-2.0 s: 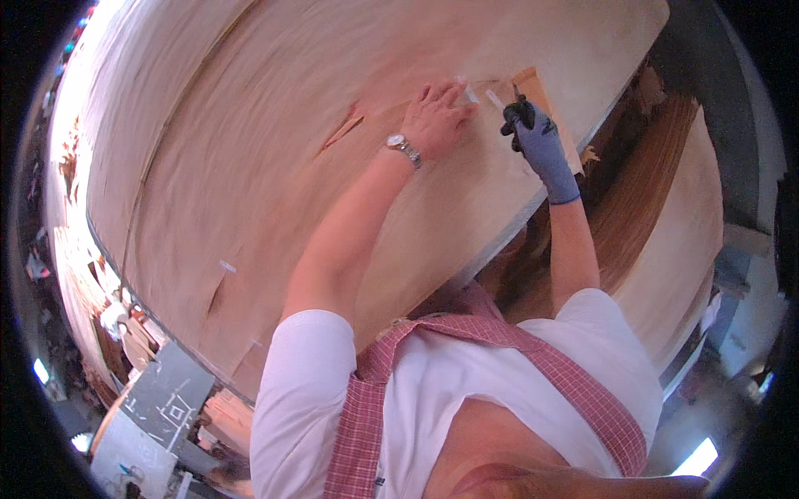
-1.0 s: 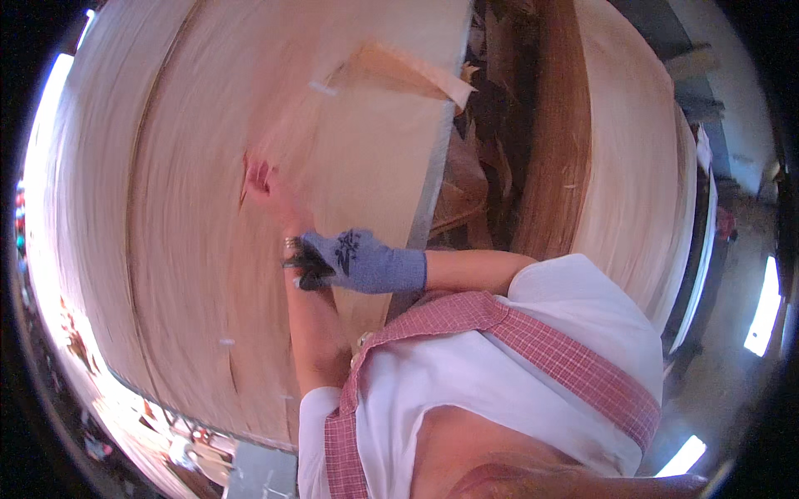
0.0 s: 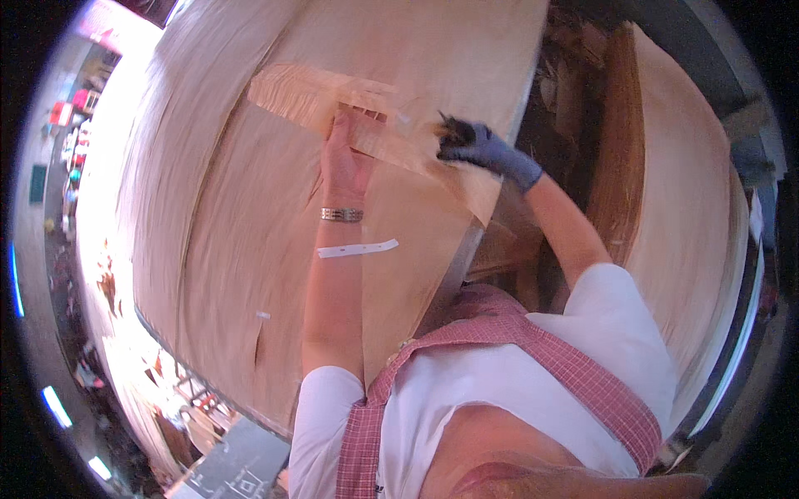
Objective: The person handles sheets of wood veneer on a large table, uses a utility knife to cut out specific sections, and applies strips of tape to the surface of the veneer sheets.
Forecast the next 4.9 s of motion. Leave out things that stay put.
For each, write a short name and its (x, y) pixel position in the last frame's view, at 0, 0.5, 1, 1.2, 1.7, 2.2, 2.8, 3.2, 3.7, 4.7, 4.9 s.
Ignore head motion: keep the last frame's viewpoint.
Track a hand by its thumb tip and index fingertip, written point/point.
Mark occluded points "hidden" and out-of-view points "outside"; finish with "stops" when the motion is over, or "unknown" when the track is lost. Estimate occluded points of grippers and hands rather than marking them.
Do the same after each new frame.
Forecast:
utility knife: (447, 124) (413, 120) (286, 139) (379, 166) outside (367, 27) (334, 158) (312, 223) (376, 90) (410, 86) (396, 55)
long veneer strip: (381, 131) (339, 156) (296, 188) (313, 200) (289, 103) (346, 130) (347, 160) (341, 157) (337, 156) (352, 133) (345, 126)
white tape strip: (357, 249) (260, 270) (289, 286) (267, 281) (298, 308) (385, 285) (398, 271) (396, 265) (395, 262) stops
left hand: (336, 111)/(351, 97) (195, 182)/(196, 163) (241, 200)/(247, 193) (225, 196)/(226, 190) (225, 238)/(223, 234) (308, 231)/(310, 238) (327, 215)/(302, 223) (314, 232)/(296, 235) (327, 207)/(293, 233) (326, 205)/(281, 224) (329, 195)/(291, 195)
right hand: (441, 155)/(440, 124) (425, 148)/(428, 143) (298, 157)/(307, 155) (384, 181)/(387, 179) (405, 2)/outside (378, 27)/(364, 23) (340, 164)/(339, 154) (333, 212)/(323, 210) (380, 86)/(374, 91) (416, 84)/(407, 79) (399, 53)/(397, 49)

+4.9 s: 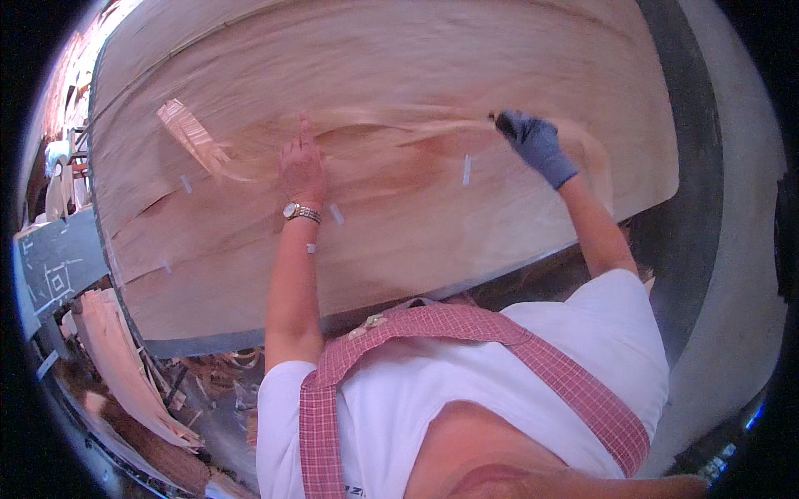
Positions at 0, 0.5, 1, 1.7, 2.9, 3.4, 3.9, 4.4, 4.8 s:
utility knife: (497, 120) (348, 148) (363, 114) (349, 228) (402, 139) (299, 137) (473, 8) (356, 245) (313, 357)
long veneer strip: (399, 122) (358, 13) (279, 86) (279, 86) (279, 86) (279, 86) outside (508, 324) (312, 371)
white tape strip: (311, 248) (273, 214) (313, 265) (324, 229) (396, 146) (303, 159) (321, 160) (321, 160) hidden
small tapered veneer patch: hidden (322, 155) (337, 146) (354, 142) (349, 147) (352, 148) (352, 148) (352, 148) hidden
left hand: (325, 145)/(299, 113) (280, 97)/(272, 84) (336, 157)/(330, 128) (329, 152)/(328, 127) (382, 173)/(392, 154) (306, 183)/(291, 162) (314, 186)/(303, 162) (168, 245)/(154, 226) (144, 280)/(137, 266)
right hand: (500, 122)/(503, 117) (365, 144)/(363, 129) (369, 128)/(368, 108) (350, 223)/(345, 215) (400, 157)/(405, 160) (313, 150)/(321, 136) (469, 12)/(485, 10) (417, 374)/(425, 377) (303, 359)/(315, 358)

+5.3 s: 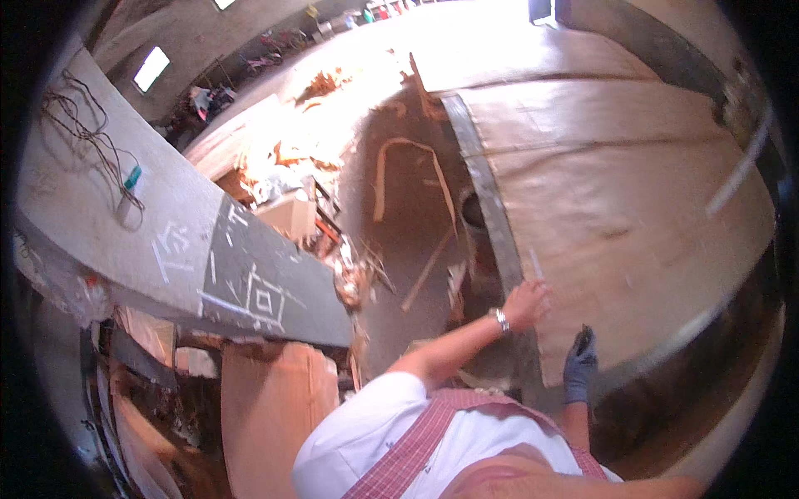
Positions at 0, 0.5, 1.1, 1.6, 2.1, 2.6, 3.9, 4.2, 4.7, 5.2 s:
utility knife: (583, 337) (580, 338) (500, 155) (501, 222) (532, 239) (596, 317) hidden hidden hidden hidden
large taped veneer sheet: (612, 168) (612, 168) (596, 179) (629, 206) (649, 244) (647, 259) outside hidden outside outside
bamboo stick: (605, 142) (605, 142) (575, 135) (587, 173) (542, 235) hidden hidden hidden hidden hidden
left hand: (545, 305)/(548, 285) (466, 207)/(467, 193) (484, 119)/(479, 112) (530, 121)/(527, 120) (606, 263)/(605, 258) (625, 302)/(625, 301) (592, 482)/(590, 486) outside outside outside
right hand: (583, 341)/(589, 333) (574, 339)/(585, 332) (490, 156)/(506, 166) (498, 214)/(507, 220) (529, 236)/(544, 243) (594, 303)/(591, 302) unknown

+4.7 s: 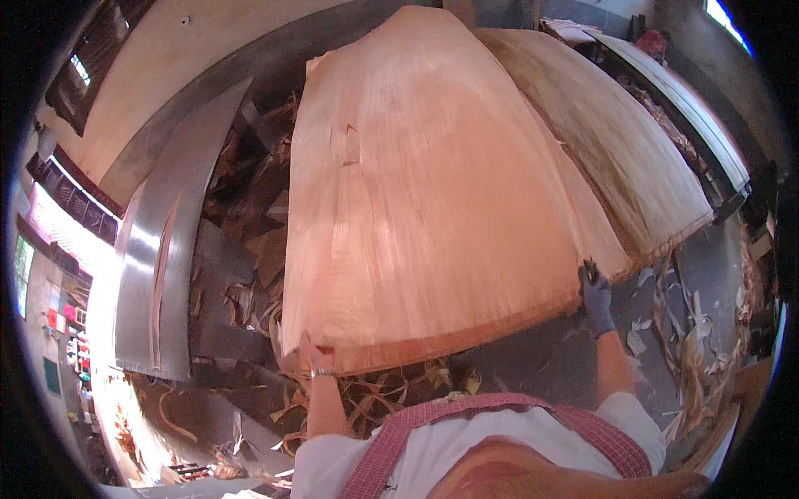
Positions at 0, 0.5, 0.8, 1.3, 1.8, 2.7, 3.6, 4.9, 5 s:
utility knife: (591, 267) (573, 280) (572, 274) (571, 281) (570, 288) (569, 293) (560, 295) (528, 260) (475, 218)
large taped veneer sheet: (424, 200) (427, 209) (426, 212) (431, 261) (429, 273) (436, 289) (420, 266) (407, 189) (407, 189)
bamboo stick: hidden hidden hidden hidden hidden hidden hidden (472, 190) (410, 142)
left hand: (307, 328)/(310, 323) (332, 343)/(336, 340) (340, 343)/(341, 340) (333, 359)/(336, 361) (334, 369)/(335, 369) (307, 374)/(312, 377) (429, 350)/(415, 321) (445, 308)/(424, 290) (441, 307)/(419, 286)
right hand: (581, 271)/(587, 261) (568, 281)/(575, 274) (568, 276)/(573, 268) (566, 281)/(570, 271) (565, 289)/(569, 277) (563, 294)/(568, 284) (554, 298)/(559, 289) (524, 259)/(527, 260) (466, 223)/(474, 232)

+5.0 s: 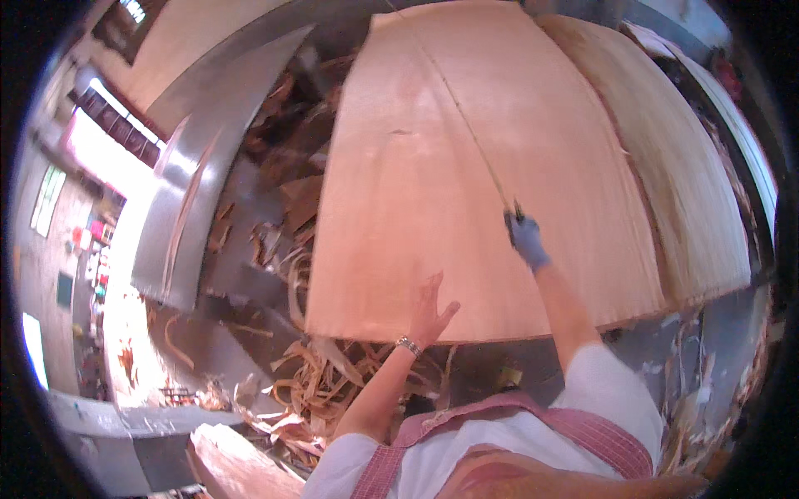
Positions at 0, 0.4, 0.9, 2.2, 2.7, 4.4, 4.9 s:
utility knife: (517, 212) (353, 242) (210, 333) hidden (137, 300) (116, 285) (113, 282)
bamboo stick: (462, 115) (294, 153) (166, 265) (100, 308) (106, 269) hidden hidden
reddish veneer scrap: (185, 212) (185, 212) (185, 212) (163, 316) hidden hidden hidden
left hand: (456, 302)/(439, 273) (127, 418)/(118, 378) (181, 331)/(186, 330) (108, 342)/(109, 345) (112, 303)/(114, 305) (121, 291)/(121, 293) (115, 286)/(116, 286)
right hand: (506, 215)/(513, 227) (343, 243)/(349, 256) (209, 332)/(215, 329) (163, 318)/(168, 313) (136, 302)/(138, 296) (115, 286)/(116, 285) (113, 282)/(114, 284)

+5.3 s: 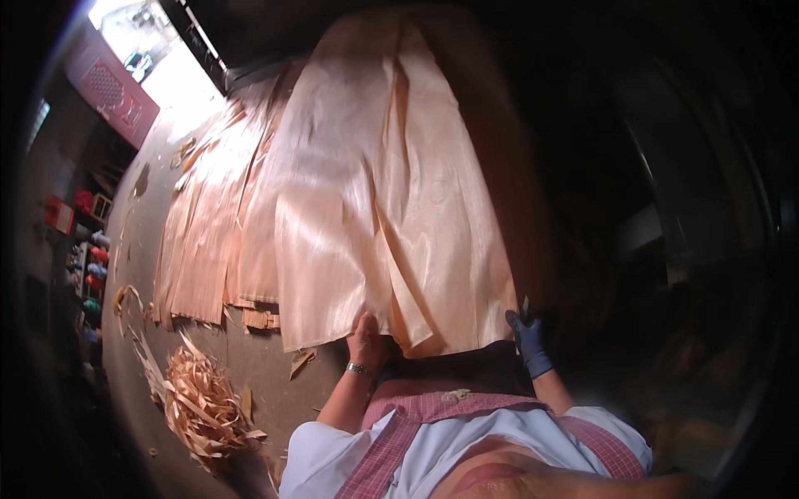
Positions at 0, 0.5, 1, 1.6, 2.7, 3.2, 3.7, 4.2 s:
utility knife: (524, 308) (642, 277) (723, 239) (733, 232) (730, 261) (724, 239) (730, 234) (737, 243)
large split veneer sheet: (387, 200) (523, 180) (623, 155) (661, 157) (652, 163) (663, 163) (669, 171) (681, 180)
left hand: (370, 311)/(370, 312) (519, 280)/(520, 283) (597, 223)/(596, 226) (674, 226)/(673, 230) (677, 240)/(675, 245) (681, 236)/(679, 241) (680, 233)/(679, 237) (694, 250)/(693, 254)
right hand: (509, 313)/(513, 309) (633, 281)/(637, 276) (719, 240)/(718, 242) (731, 231)/(732, 228) (729, 260)/(729, 260) (724, 237)/(722, 240) (730, 232)/(728, 236) (738, 243)/(737, 245)

